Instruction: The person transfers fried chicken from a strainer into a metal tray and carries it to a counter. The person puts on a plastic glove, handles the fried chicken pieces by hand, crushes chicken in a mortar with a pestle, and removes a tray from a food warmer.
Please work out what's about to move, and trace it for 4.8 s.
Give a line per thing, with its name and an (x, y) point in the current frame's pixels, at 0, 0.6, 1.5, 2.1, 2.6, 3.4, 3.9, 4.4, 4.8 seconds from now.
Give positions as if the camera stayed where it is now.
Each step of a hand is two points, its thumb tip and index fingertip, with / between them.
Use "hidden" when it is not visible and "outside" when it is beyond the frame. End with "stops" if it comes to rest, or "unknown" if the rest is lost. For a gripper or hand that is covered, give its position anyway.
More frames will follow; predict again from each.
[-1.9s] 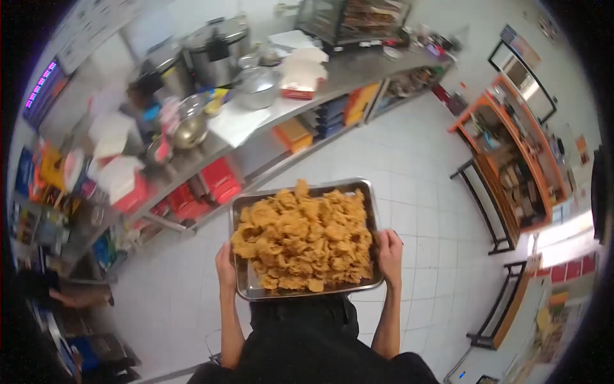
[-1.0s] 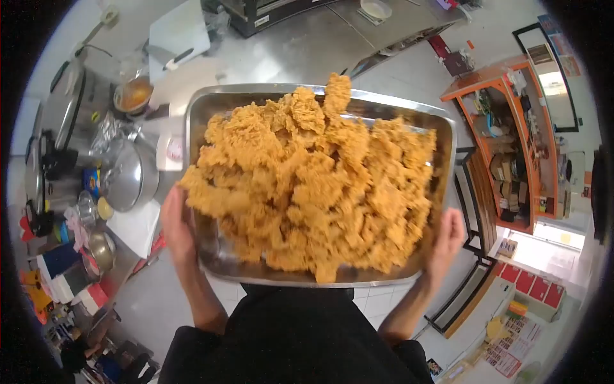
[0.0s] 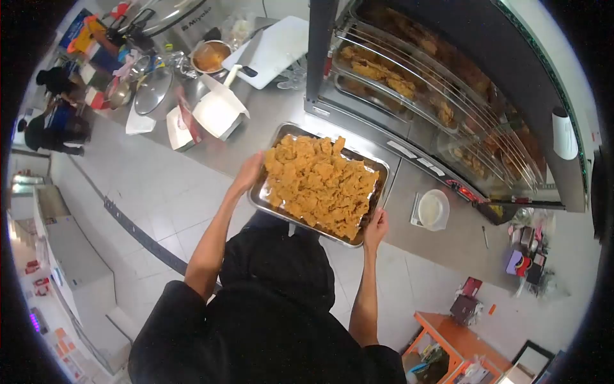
metal tray of fried chicken: (319, 185) (335, 172) stops
left hand: (262, 148)/(266, 154) (280, 112)/(282, 112) (282, 132)/(283, 126) (265, 172)/(267, 163) (265, 173)/(263, 170) (254, 189)/(253, 189) (242, 202)/(240, 202) (236, 195)/(239, 189) (245, 156)/(246, 148)
right hand: (382, 207)/(376, 214) (396, 234)/(390, 228) (299, 157)/(295, 156) (284, 155)/(286, 147) (267, 168)/(269, 151) (277, 158)/(262, 148) (271, 137)/(240, 125) (284, 170)/(287, 164) (295, 164)/(298, 158)

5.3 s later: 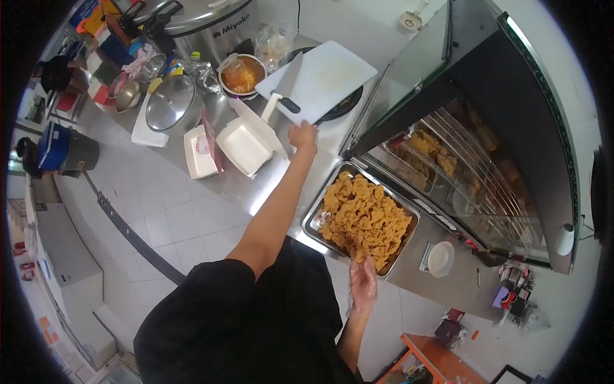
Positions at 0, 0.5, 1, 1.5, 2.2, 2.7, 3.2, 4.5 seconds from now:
small fried chicken piece: (360, 252) (380, 223) (331, 200) (317, 196) (313, 197) (313, 190) (317, 185) (325, 188)
left hand: (306, 117)/(303, 120) (331, 159)/(330, 155) (320, 193)/(325, 183) (307, 186)/(311, 182) (307, 188)/(310, 187) (304, 179)/(307, 177) (305, 175)/(308, 175) (311, 175)/(314, 166)
right hand: (366, 262)/(367, 251) (379, 233)/(390, 220) (329, 207)/(346, 196) (317, 205)/(329, 196) (314, 200)/(323, 195) (318, 194)/(325, 191) (331, 191)/(335, 190) (332, 189)/(332, 182)

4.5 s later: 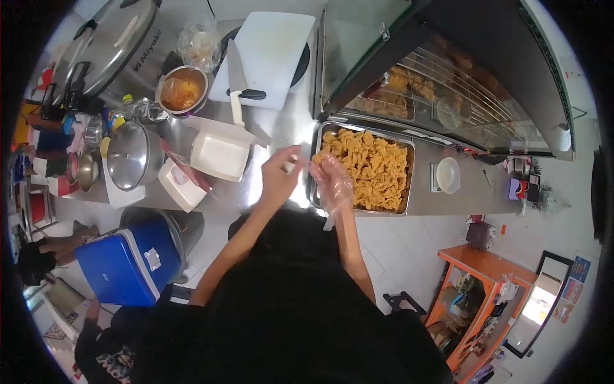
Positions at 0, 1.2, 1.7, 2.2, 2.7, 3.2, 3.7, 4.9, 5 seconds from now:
left hand: (301, 157)/(299, 147) (267, 198)/(265, 192) (306, 176)/(305, 168) (355, 191)/(355, 188) (346, 278)/(357, 267) (234, 218)/(237, 220) (234, 245)/(234, 248) (244, 233)/(243, 233) (248, 232)/(245, 231)
right hand: (326, 159)/(322, 152) (353, 177)/(354, 172) (338, 171)/(339, 164) (359, 182)/(361, 171) (345, 186)/(345, 179) (298, 163)/(299, 161) (274, 155)/(271, 148) (396, 233)/(379, 228) (376, 215)/(360, 207)

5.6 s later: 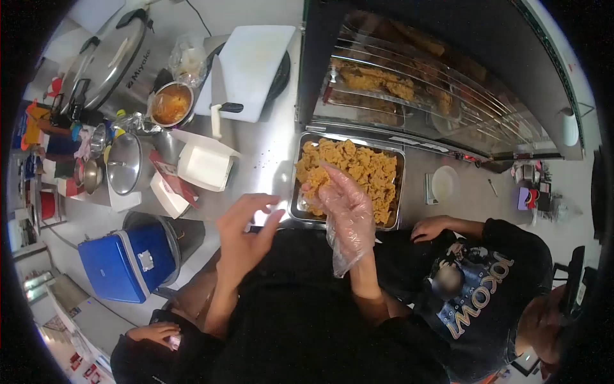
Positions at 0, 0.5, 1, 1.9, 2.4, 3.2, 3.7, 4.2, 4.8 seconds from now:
small fried chicken piece: (317, 178) (325, 183) (323, 185) (331, 211) (331, 213) (327, 197) (314, 195) (304, 196) (319, 203)
left hand: (279, 208)/(274, 194) (308, 200)/(310, 192) (307, 196)/(309, 188) (315, 211)/(312, 199) (313, 210)/(309, 198) (313, 202)/(311, 203) (296, 203)/(298, 201) (288, 204)/(287, 202) (307, 208)/(301, 211)
right hand: (321, 189)/(322, 166) (327, 195)/(330, 178) (332, 190)/(330, 174) (334, 215)/(336, 202) (330, 219)/(330, 206) (324, 200)/(327, 190) (317, 195)/(324, 188) (301, 198)/(298, 187) (314, 205)/(314, 202)

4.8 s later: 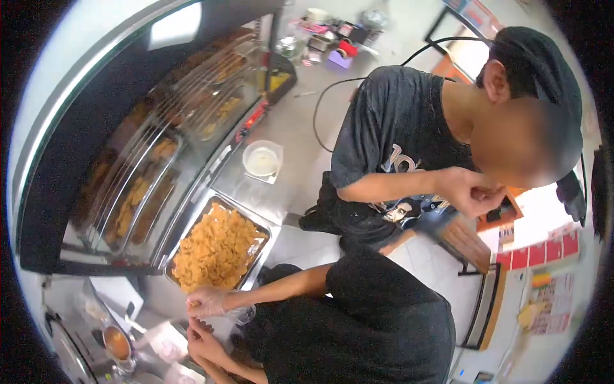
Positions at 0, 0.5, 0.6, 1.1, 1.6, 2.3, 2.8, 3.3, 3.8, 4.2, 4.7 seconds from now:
small fried chicken piece: (195, 304) (193, 302) (192, 305) (198, 314) (195, 306) (171, 308) (162, 322) (150, 355) hidden hidden (130, 366)
left hand: (192, 316)/(200, 318) (185, 313)/(191, 312) (186, 317)/(191, 315) (198, 329)/(194, 326) (190, 322)/(191, 321) (202, 335)/(198, 334) (164, 331)/(155, 327) (157, 357)/(145, 356) unknown
right hand: (191, 311)/(192, 308) (189, 306)/(188, 301) (191, 312)/(189, 306) (195, 316)/(193, 315) (194, 310)/(191, 310) (167, 301)/(166, 300) (157, 310)/(156, 311) (146, 345)/(144, 344) (134, 355)/(134, 354) (146, 348)/(145, 346) (166, 334)/(168, 333)

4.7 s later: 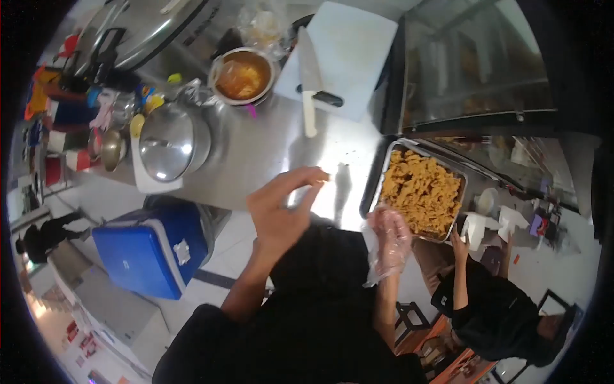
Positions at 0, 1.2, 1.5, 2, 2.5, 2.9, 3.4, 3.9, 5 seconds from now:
white cutting board: (339, 59) (339, 59) (339, 59) (339, 59) (339, 59) (339, 59) (339, 59) (339, 59) (355, 24)
white-handled kitchen knife: (308, 84) (308, 84) (308, 84) (308, 84) (308, 84) (312, 84) (348, 87) (407, 101) (418, 122)
small fried chicken piece: (323, 180) (286, 178) (286, 178) (286, 178) (286, 178) (286, 178) (286, 178) (286, 178) hidden
food warmer sliding glass door: (460, 149) (495, 135) (492, 131) (525, 166) (532, 168) stops
large fried chicken piece: hidden hidden hidden hidden hidden hidden hidden (498, 124) (432, 185)
left hand: (317, 182)/(314, 168) (279, 210)/(269, 196) (294, 242)/(294, 237) (279, 256)/(275, 258) (307, 166)/(300, 154) (314, 99)/(319, 102) (349, 113)/(342, 122) (394, 125)/(382, 121) (345, 9)/(351, 16)
right hand: (387, 211)/(383, 208) (474, 146)/(490, 146) (483, 147)/(496, 151) (520, 171)/(527, 176) (513, 153)/(514, 153) (490, 112)/(492, 109) (479, 122)/(478, 118) (494, 120)/(494, 120) (432, 194)/(435, 170)

